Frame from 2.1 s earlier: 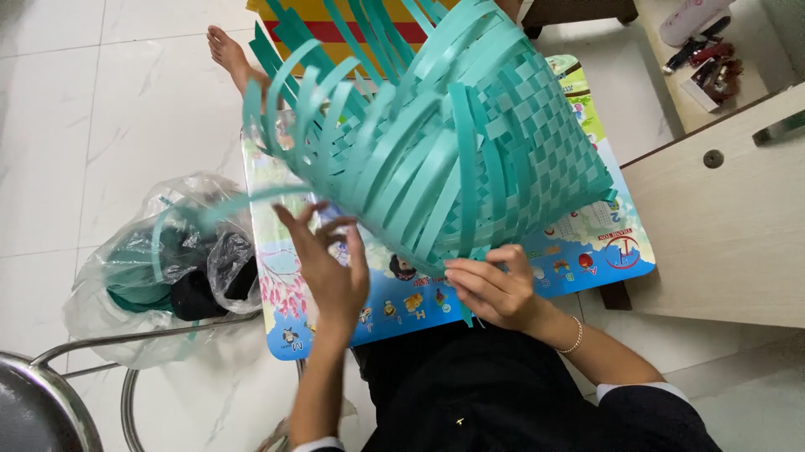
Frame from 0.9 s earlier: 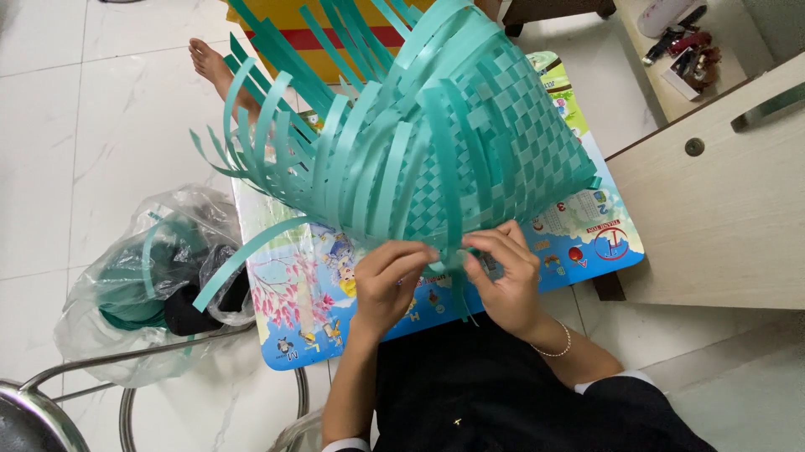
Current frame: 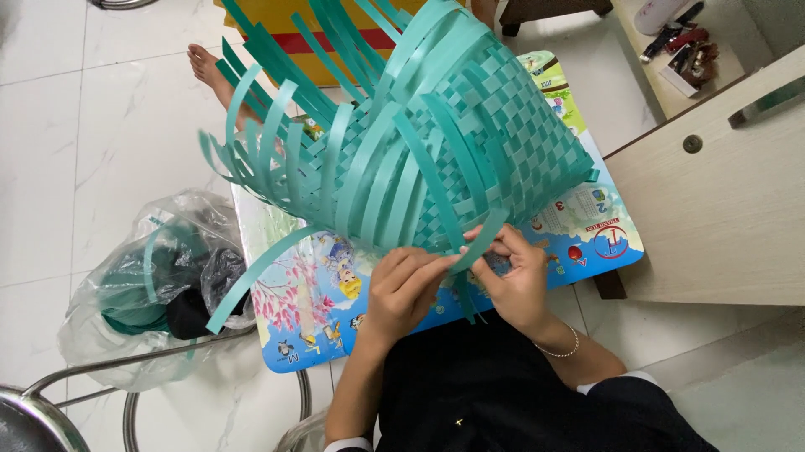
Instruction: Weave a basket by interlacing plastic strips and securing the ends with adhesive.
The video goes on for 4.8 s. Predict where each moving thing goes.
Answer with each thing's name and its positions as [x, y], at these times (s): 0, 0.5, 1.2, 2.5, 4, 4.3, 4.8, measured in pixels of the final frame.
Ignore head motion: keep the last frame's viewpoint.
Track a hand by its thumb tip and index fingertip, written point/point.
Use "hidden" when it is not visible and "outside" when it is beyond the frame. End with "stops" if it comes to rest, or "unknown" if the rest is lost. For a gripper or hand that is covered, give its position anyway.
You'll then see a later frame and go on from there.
left hand: [444, 262]/[459, 257] [455, 265]/[469, 263] [444, 241]/[437, 216] [442, 231]/[452, 215] [446, 231]/[454, 223] [441, 229]/[449, 227] [431, 236]/[430, 210]
right hand: [461, 251]/[463, 244] [475, 263]/[471, 239] [475, 231]/[463, 230] [486, 226]/[479, 217] [462, 196]/[445, 174] [456, 200]/[445, 181] [463, 193]/[445, 166]

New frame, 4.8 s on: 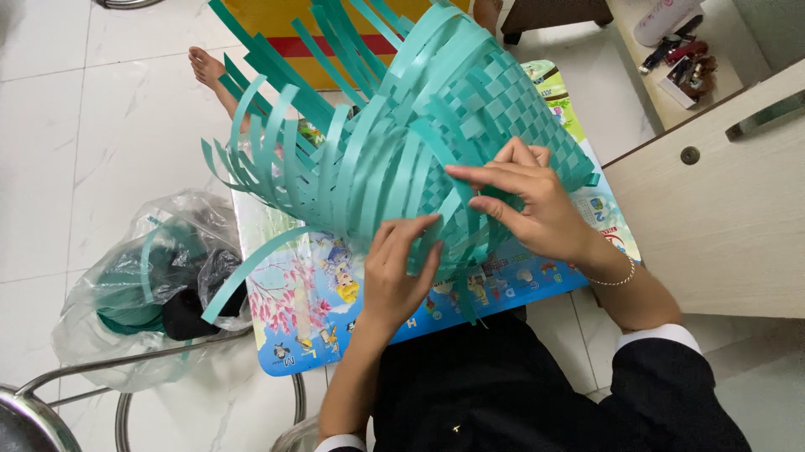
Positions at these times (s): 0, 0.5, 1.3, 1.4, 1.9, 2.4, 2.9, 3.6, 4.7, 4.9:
teal woven plastic basket: [433, 151] [433, 148] [431, 149] [430, 149] [428, 150] [431, 150] [431, 149] [433, 150] [406, 179] [407, 169]
left hand: [436, 239]/[437, 213] [431, 244]/[429, 223] [410, 260]/[408, 258] [405, 265]/[402, 258] [425, 235]/[442, 215] [419, 229]/[448, 200] [449, 221]/[446, 195] [412, 215]/[390, 189] [336, 245]/[271, 201] [278, 209]/[259, 179]
right hand: [470, 196]/[454, 170] [473, 190]/[455, 159] [472, 190]/[448, 169] [474, 189]/[450, 169] [474, 211]/[451, 169] [474, 210]/[464, 172] [474, 193]/[476, 169] [489, 189]/[487, 183] [547, 200]/[533, 183] [531, 153]/[519, 146]

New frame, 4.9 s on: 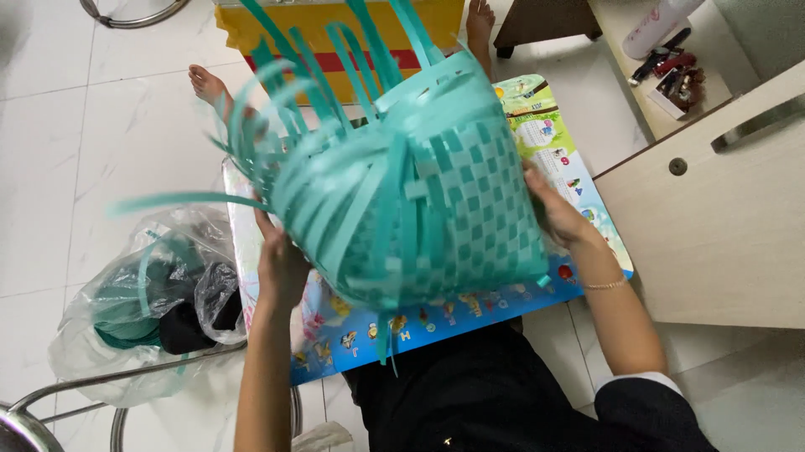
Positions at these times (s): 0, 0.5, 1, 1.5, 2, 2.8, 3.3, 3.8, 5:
teal woven plastic basket: [405, 182] [385, 168] [391, 155] [416, 156] [440, 161] [422, 191] [399, 196] [402, 185] [403, 185]
left hand: [278, 224]/[259, 194] [316, 212]/[258, 148] [249, 255]/[253, 146] [362, 181]/[375, 148] [398, 233]/[420, 209] [383, 253]/[444, 264] [358, 166]/[393, 145] [342, 166]/[359, 157] [397, 197]/[393, 151]
right hand: [525, 166]/[514, 159] [508, 228]/[528, 129] [507, 235]/[550, 128] [513, 234]/[550, 139] [545, 238]/[564, 159] [543, 163]/[525, 100] [457, 219]/[431, 191] [448, 184]/[421, 157] [432, 191]/[409, 150]

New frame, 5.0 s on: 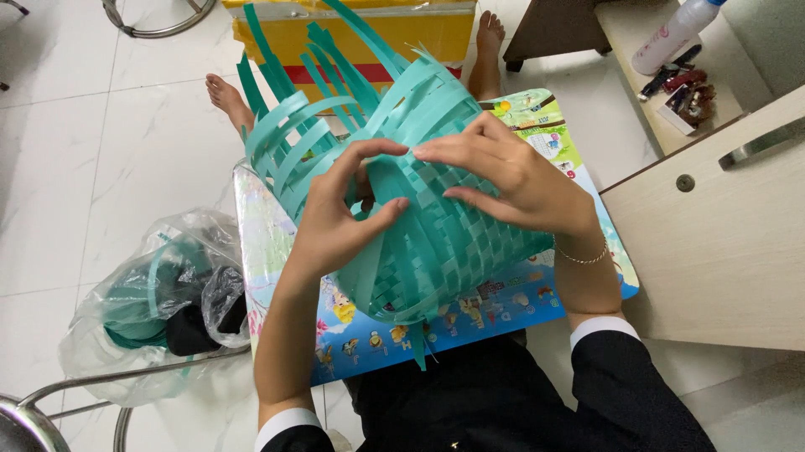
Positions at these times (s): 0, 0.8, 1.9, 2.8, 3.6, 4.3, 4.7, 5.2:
left hand: [406, 200]/[403, 155] [409, 182]/[402, 142] [401, 174]/[398, 150] [419, 169]/[432, 158] [420, 165]/[406, 126] [364, 154]/[353, 91] [380, 217]/[371, 198] [386, 236]/[379, 242]
right hand: [441, 195]/[420, 154] [442, 188]/[420, 164] [447, 188]/[428, 157] [437, 167]/[421, 153] [439, 167]/[433, 126] [446, 222]/[434, 209] [461, 215]/[446, 195] [462, 227]/[453, 210]

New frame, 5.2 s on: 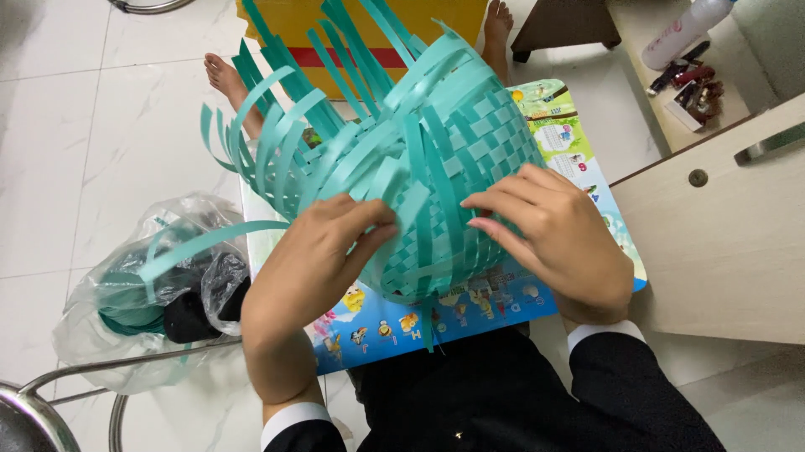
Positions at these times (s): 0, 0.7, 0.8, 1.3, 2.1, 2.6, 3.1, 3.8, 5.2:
teal woven plastic basket: [418, 169] [418, 169] [419, 169] [418, 170] [423, 168] [425, 169] [417, 171] [386, 181] [421, 170]
left hand: [396, 230]/[388, 236] [422, 233]/[406, 243] [425, 233]/[409, 241] [427, 229]/[413, 234] [437, 223]/[428, 208] [441, 241]/[424, 228] [445, 248]/[425, 220] [342, 292]/[319, 275] [403, 266]/[347, 211]
right hand: [474, 222]/[465, 205] [477, 230]/[464, 205] [476, 231]/[462, 207] [471, 233]/[461, 208] [499, 214]/[483, 175] [492, 216]/[478, 168] [475, 223]/[458, 177] [450, 244]/[439, 222] [549, 175]/[526, 130]

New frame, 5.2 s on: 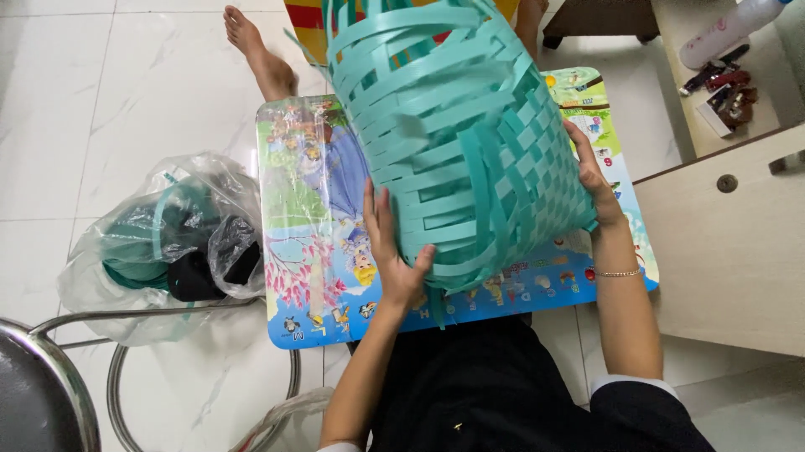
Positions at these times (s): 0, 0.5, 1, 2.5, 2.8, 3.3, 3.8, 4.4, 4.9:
teal woven plastic basket: [459, 148] [463, 150] [472, 142] [493, 127] stops
left hand: [436, 245]/[382, 184] [427, 246]/[442, 216] [473, 253]/[472, 249] [468, 248]/[475, 236] [455, 246]/[460, 244] [424, 234]/[430, 229] [465, 242]/[472, 236] [478, 234]/[486, 229] [488, 233]/[486, 214]
right hand: [590, 167]/[568, 118] [573, 172]/[577, 151] [475, 278]/[537, 202] [515, 236]/[520, 187] [513, 241]/[503, 194] [505, 208]/[509, 206] [502, 210]/[509, 191] [544, 193]/[523, 190] [551, 187]/[542, 169]

